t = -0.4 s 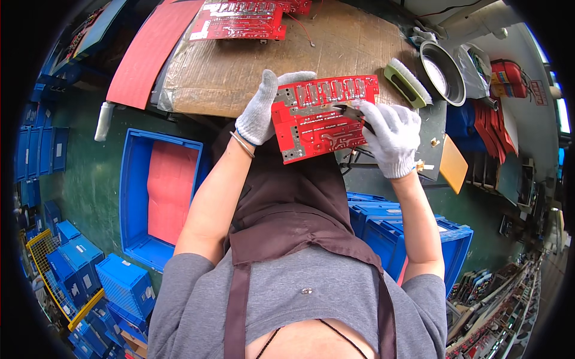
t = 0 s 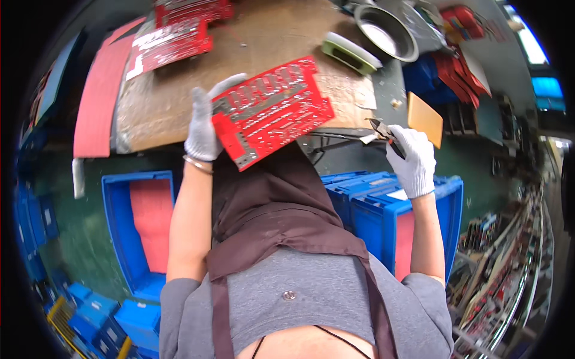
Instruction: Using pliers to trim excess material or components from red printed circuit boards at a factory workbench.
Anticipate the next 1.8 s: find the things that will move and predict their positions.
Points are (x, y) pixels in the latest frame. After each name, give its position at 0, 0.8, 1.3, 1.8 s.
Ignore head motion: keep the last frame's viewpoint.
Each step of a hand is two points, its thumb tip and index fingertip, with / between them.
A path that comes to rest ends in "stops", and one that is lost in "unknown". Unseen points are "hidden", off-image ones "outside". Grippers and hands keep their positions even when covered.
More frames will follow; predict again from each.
small cutting pliers: (387, 136) (397, 140) (298, 90) (278, 90)
right hand: (390, 148)/(389, 129) (395, 152)/(398, 132) (320, 86)/(300, 74) (297, 77)/(284, 71)

